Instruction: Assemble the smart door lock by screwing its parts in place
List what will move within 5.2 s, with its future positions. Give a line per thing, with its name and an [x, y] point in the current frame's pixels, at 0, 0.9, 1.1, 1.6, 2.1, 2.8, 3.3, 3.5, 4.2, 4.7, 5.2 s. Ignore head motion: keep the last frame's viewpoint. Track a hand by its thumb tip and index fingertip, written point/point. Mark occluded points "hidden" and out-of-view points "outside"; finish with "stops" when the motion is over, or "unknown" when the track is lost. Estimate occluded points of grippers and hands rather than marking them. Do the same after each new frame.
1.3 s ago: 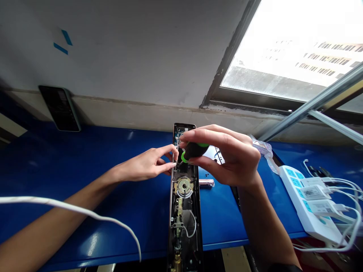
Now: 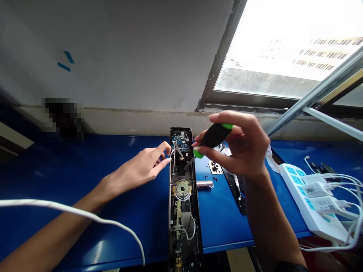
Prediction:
green and black screwdriver: [208, 142] [218, 140] [225, 137] [214, 131] [210, 131] [212, 133] [216, 133] [218, 133] [217, 134] [216, 135] [208, 147]
left hand: [172, 161]/[172, 157] [211, 165]/[208, 167] [198, 161]/[204, 160] [176, 168]/[184, 163] [179, 170]/[181, 169] [179, 170]/[184, 168] [181, 172]/[186, 166] [182, 171]/[186, 167] [182, 168]/[185, 166] [182, 169]/[186, 165] [180, 171]/[185, 164]
right hand: [200, 153]/[209, 119] [213, 142]/[213, 131] [219, 139]/[220, 123] [208, 129]/[220, 111] [204, 130]/[217, 111] [204, 135]/[220, 112] [207, 138]/[226, 111] [209, 139]/[229, 110] [207, 139]/[226, 110] [204, 139]/[222, 113] [197, 157]/[204, 135]

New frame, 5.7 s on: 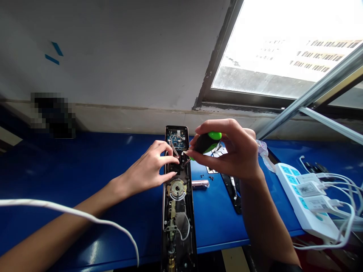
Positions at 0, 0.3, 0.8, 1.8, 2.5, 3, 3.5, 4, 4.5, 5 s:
green and black screwdriver: [201, 147] [200, 147] [196, 148] [192, 138] [195, 139] [193, 137] [196, 142] [195, 141] [192, 140] [193, 143]
left hand: [175, 173]/[179, 165] [175, 172]/[179, 165] [176, 171]/[178, 163] [175, 170]/[179, 162] [175, 170]/[179, 162] [176, 170]/[179, 163] [176, 170]/[179, 163] [176, 169]/[179, 163] [175, 169]/[179, 160] [175, 169]/[177, 143]
right hand: [190, 156]/[194, 135] [189, 155]/[194, 136] [186, 156]/[185, 132] [205, 136]/[194, 116] [204, 138]/[196, 117] [205, 135]/[194, 113] [197, 141]/[198, 121] [195, 145]/[193, 122] [197, 143]/[188, 122] [194, 154]/[190, 129]

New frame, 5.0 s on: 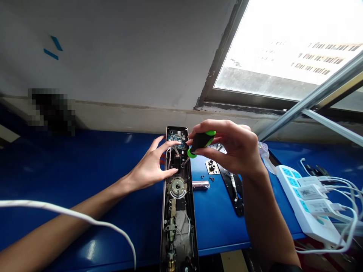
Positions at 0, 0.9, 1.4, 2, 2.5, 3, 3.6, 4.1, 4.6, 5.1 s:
green and black screwdriver: [198, 144] [200, 137] [199, 131] [229, 135] [201, 164] [193, 174] [195, 180] stops
open smart lock body: [178, 196] [171, 190] [167, 180] [169, 175] stops
small black lock bracket: [212, 168] [212, 168] [212, 168] [212, 168] [212, 168] [212, 168] [218, 165] [207, 163] [167, 164] [167, 165]
left hand: [176, 169]/[178, 143] [169, 162]/[174, 135] [168, 151]/[168, 130] [173, 152]/[173, 130] [183, 166]/[188, 148] [185, 166]/[189, 149] [201, 173]/[198, 173] [171, 159]/[179, 153] [162, 170]/[169, 158] [162, 170]/[170, 159]
right hand: [197, 155]/[195, 129] [192, 147]/[193, 122] [193, 141]/[198, 118] [219, 140]/[239, 123] [199, 165]/[204, 165] [190, 173]/[191, 171] [215, 166]/[214, 163] [202, 164]/[199, 161] [174, 167]/[169, 163] [170, 166]/[170, 164]

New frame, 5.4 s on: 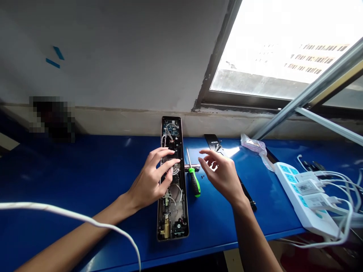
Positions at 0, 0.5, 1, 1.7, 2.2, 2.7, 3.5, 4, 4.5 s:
green and black screwdriver: [193, 178] [209, 164] [237, 149] [235, 154] [254, 152] [232, 158] [199, 168] [165, 170] [149, 175]
left hand: [169, 170]/[180, 162] [194, 169]/[200, 166] [198, 173]/[199, 177] [202, 178]/[200, 177] [201, 178]/[197, 178] [183, 185]/[185, 184] [167, 190]/[171, 186] [168, 190]/[169, 173] [159, 181]/[166, 175]
right hand: [198, 161]/[197, 157] [205, 165]/[207, 160] [231, 143]/[238, 136] [228, 147]/[236, 142] [240, 140]/[260, 134] [223, 144]/[246, 138] [194, 152]/[223, 141] [174, 171]/[179, 142] [163, 179]/[150, 153]

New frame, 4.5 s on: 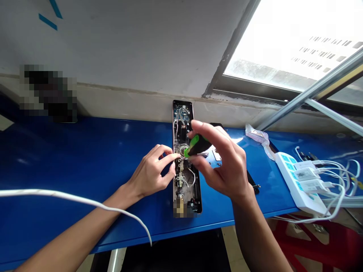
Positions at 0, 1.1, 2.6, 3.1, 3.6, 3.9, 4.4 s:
green and black screwdriver: [194, 147] [197, 147] [199, 151] [196, 147] [194, 144] [200, 143] [258, 138]
left hand: [173, 163]/[180, 158] [172, 160]/[179, 156] [172, 160]/[179, 157] [172, 160]/[179, 157] [172, 159]/[178, 158] [173, 156]/[179, 153] [216, 158]/[215, 158]
right hand: [192, 157]/[192, 125] [192, 153]/[190, 130] [193, 153]/[194, 131] [200, 150]/[194, 126] [201, 149]/[193, 123] [195, 153]/[207, 122] [247, 143]/[272, 120]

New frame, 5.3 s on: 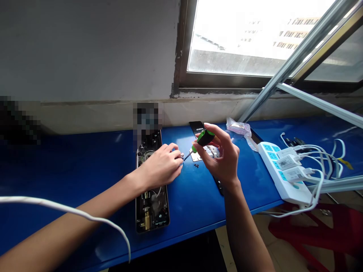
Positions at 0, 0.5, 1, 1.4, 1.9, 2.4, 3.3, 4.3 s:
green and black screwdriver: [200, 143] [205, 143] [211, 145] [213, 146] [209, 150] [203, 146] [149, 153] [142, 164]
left hand: [182, 165]/[180, 167] [185, 169]/[179, 167] [189, 168]/[183, 170] [185, 167]/[183, 170] [180, 165]/[179, 170] [175, 169]/[176, 165] [158, 177]/[157, 174] [152, 177]/[152, 166]
right hand: [196, 147]/[205, 125] [201, 149]/[213, 124] [206, 151]/[219, 127] [207, 152]/[220, 127] [205, 154]/[213, 134] [198, 151]/[210, 128] [153, 163]/[139, 130] [149, 165]/[139, 143]

